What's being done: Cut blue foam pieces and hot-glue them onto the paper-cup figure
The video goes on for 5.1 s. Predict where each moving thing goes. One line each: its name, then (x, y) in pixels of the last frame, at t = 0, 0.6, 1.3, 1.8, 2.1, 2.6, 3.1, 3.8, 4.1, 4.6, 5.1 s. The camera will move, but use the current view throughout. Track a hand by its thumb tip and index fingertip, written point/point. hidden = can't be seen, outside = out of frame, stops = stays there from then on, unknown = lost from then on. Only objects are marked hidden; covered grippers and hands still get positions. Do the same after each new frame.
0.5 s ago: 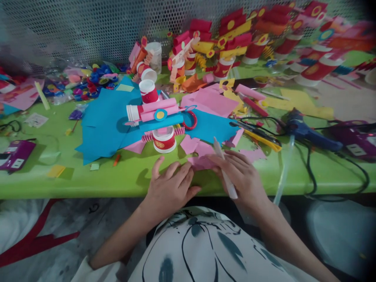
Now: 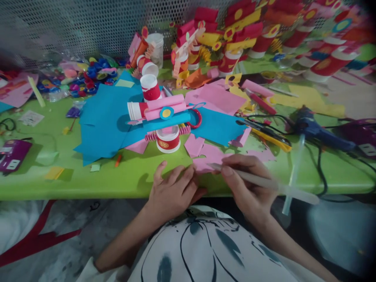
white translucent pen: (264, 182) (259, 188) (249, 187) (246, 186) (245, 185) stops
right hand: (221, 167)/(224, 165) (224, 169)/(221, 174) (214, 172)/(212, 173) (212, 171)/(211, 174) (211, 171)/(211, 175) (210, 171)/(210, 174) (210, 171)/(209, 175) (211, 168)/(212, 172) (213, 169)/(213, 173) (209, 170)/(210, 174) (212, 169)/(213, 173)

